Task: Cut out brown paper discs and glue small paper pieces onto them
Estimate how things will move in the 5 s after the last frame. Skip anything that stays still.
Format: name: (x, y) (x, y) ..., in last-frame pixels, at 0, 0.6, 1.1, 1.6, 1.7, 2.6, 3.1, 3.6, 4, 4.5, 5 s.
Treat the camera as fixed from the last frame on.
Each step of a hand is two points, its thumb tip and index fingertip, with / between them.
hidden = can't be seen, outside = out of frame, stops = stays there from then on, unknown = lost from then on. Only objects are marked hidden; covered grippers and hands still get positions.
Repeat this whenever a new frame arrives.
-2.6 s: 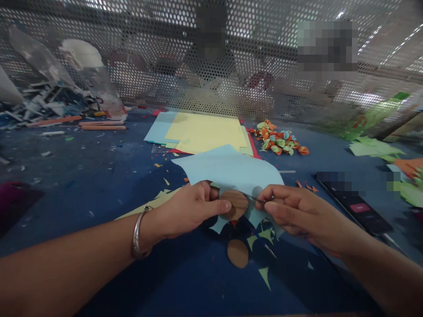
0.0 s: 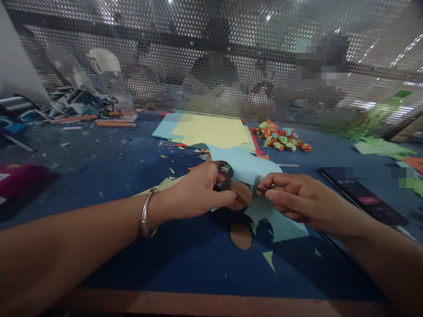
small thread snips: (257, 188) (259, 187) (258, 189) (255, 192) (255, 192) (254, 189) (254, 193) (261, 179) (267, 168) (261, 177) (262, 175)
light blue paper sheet with cutouts: (252, 178) (256, 176) (259, 181) (261, 184) stops
left hand: (236, 200)/(236, 199) (240, 198)/(245, 202) (238, 205)/(246, 185) (242, 210)/(244, 181) (241, 210)/(244, 178) (241, 204)/(238, 152) (243, 209)/(242, 155) (241, 203)/(241, 154) (248, 191)/(242, 165) (250, 193)/(240, 184) (253, 185)/(240, 177)
right hand: (262, 190)/(260, 197) (266, 192)/(261, 197) (264, 194)/(260, 200) (262, 199)/(259, 205) (263, 198)/(259, 203) (261, 195)/(256, 201) (260, 199)/(258, 206) (263, 185)/(258, 186) (267, 176)/(265, 174) (255, 185)/(257, 178) (256, 185)/(257, 186)

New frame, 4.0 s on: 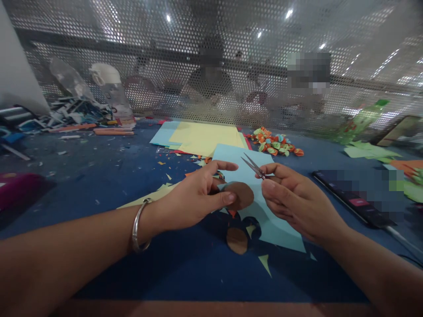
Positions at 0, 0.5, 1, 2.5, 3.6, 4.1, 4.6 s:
brown cardboard disc: (238, 195) (238, 196) (239, 194) (239, 199) (241, 201) (243, 193) (237, 185)
small thread snips: (259, 172) (254, 180) (255, 179) (255, 182) (261, 178) (263, 176) (260, 177)
left hand: (242, 195)/(237, 170) (244, 197)/(235, 188) (246, 188)/(234, 182) (243, 204)/(225, 196) (239, 208)/(235, 194) (256, 209)/(245, 184) (245, 186)/(246, 184)
right hand: (259, 180)/(259, 178) (248, 188)/(251, 182) (249, 188)/(251, 189) (246, 199)/(252, 193) (250, 190)/(248, 188) (252, 188)/(255, 185) (256, 182)/(254, 194)

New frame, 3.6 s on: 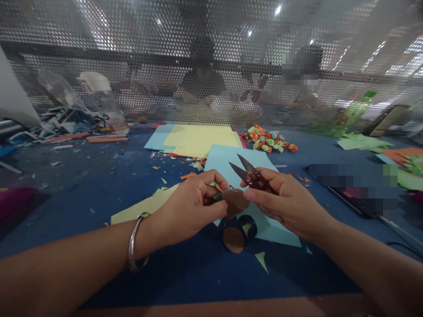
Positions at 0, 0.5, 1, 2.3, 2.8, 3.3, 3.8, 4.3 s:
brown cardboard disc: (234, 201) (235, 193) (228, 185) (226, 185) (226, 186) stops
left hand: (232, 208)/(228, 195) (246, 209)/(237, 184) (236, 186)/(237, 184) (234, 186)/(221, 193) (234, 187)/(223, 194) (234, 187)/(228, 193) (232, 188)/(229, 191) (232, 188)/(231, 189)
right hand: (242, 190)/(242, 187) (243, 187)/(248, 184) (246, 182)/(247, 193) (254, 178)/(256, 199) (254, 179)/(250, 197) (253, 181)/(250, 197) stops

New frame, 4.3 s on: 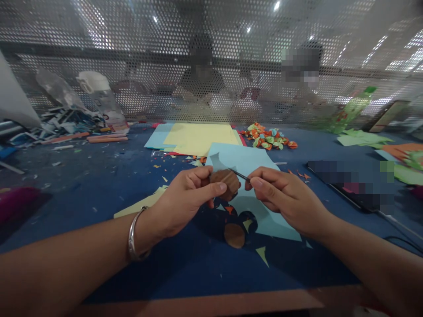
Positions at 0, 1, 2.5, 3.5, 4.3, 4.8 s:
left hand: (233, 185)/(232, 185) (230, 186)/(233, 181) (228, 194)/(235, 188) stops

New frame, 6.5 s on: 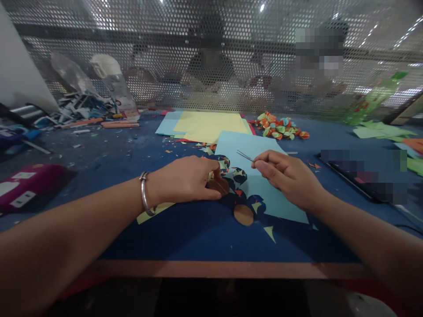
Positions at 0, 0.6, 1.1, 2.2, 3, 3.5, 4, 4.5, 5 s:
brown cardboard disc: (218, 186) hidden hidden (196, 170) stops
small thread snips: (252, 160) (252, 160) (256, 157) (273, 146) (278, 141) (279, 157) (287, 149) (310, 132) (309, 134)
light blue paper sheet with cutouts: (256, 173) (256, 173) (256, 173) (182, 95) (174, 124) (177, 123) stops
dark blue glue gun: hidden hidden hidden (265, 158) (265, 158) (265, 158) (268, 149) (289, 138) (289, 140)
orange paper piece: hidden hidden hidden (257, 164) (257, 164) (257, 164) (257, 164) (261, 156) (265, 137)
left hand: (221, 193)/(215, 180) (233, 198)/(230, 191) (223, 193)/(225, 195) (189, 97)/(186, 97) (174, 127)/(171, 129) (180, 135)/(180, 135) (235, 136)/(234, 134) (244, 146)/(239, 144) (233, 126)/(229, 127)
right hand: (254, 162)/(254, 171) (254, 164)/(256, 171) (258, 160)/(258, 166) (275, 145)/(274, 151) (273, 146)/(278, 146) (272, 167)/(280, 162) (279, 161)/(287, 156) (297, 148)/(307, 145) (297, 148)/(307, 146)

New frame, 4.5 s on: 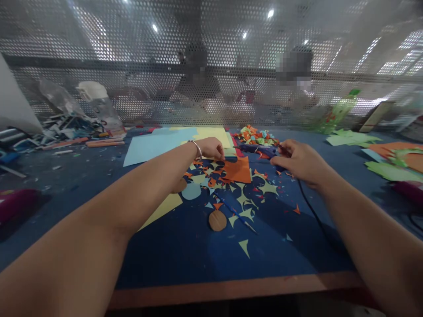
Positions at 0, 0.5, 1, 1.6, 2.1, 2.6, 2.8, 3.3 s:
small thread snips: (280, 146) (280, 148) (289, 142) (295, 140) (292, 143) stops
dark blue glue gun: (262, 151) (263, 154) (270, 147) (275, 144) (272, 147) stops
orange paper piece: (237, 170) (229, 155) (239, 147) (246, 171) (249, 165) (249, 156) (248, 170) (249, 172)
left hand: (226, 159)/(222, 158) (212, 143)/(209, 143) (230, 158)/(226, 139) (224, 177)/(242, 169) (243, 179)/(239, 177) (229, 135)/(225, 136) (247, 184)/(246, 157) (240, 181)/(241, 172)
right hand: (271, 160)/(279, 157) (271, 160)/(280, 159) (275, 154)/(284, 153) (281, 150)/(291, 151) (278, 153)/(286, 152) stops

